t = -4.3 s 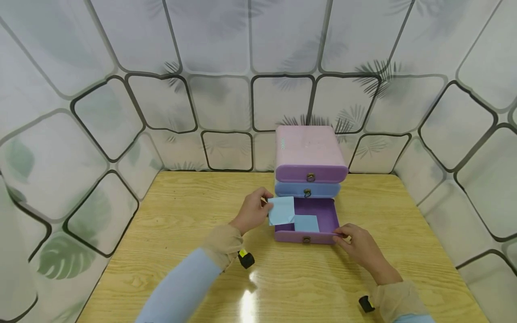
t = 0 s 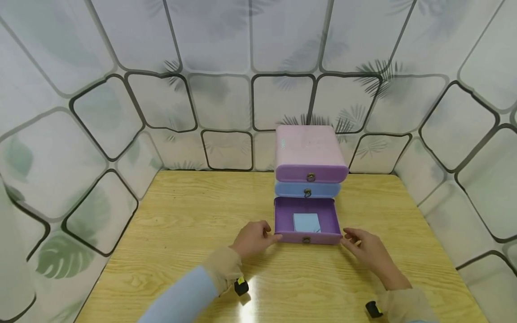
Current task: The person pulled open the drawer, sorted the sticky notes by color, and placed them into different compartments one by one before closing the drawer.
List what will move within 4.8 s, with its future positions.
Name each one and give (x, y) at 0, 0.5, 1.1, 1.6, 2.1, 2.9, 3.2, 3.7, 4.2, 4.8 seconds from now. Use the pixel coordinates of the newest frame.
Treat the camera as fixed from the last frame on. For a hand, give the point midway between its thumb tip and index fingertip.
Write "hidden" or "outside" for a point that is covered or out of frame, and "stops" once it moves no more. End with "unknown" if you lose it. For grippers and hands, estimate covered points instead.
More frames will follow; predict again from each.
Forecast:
purple plastic drawer: (307, 225) (307, 226) (307, 222) (307, 218) (306, 215) (306, 216) (307, 216) (306, 215) (305, 213) (304, 209)
left hand: (276, 234) (277, 239) (279, 235) (279, 230) (278, 226) (284, 165) (293, 163) stops
right hand: (341, 234) (340, 236) (341, 232) (339, 227) (338, 221) (336, 225) (336, 225) (336, 222) (334, 215) (335, 207)

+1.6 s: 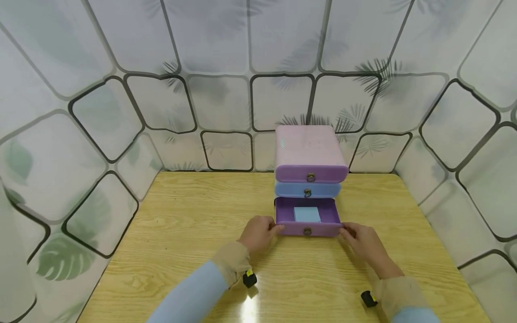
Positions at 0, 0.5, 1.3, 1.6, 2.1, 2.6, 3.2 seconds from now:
left hand: (279, 230) (278, 227) (283, 166) (293, 163) stops
right hand: (340, 227) (338, 221) (336, 225) (337, 225) (336, 222) (334, 215) (335, 207)

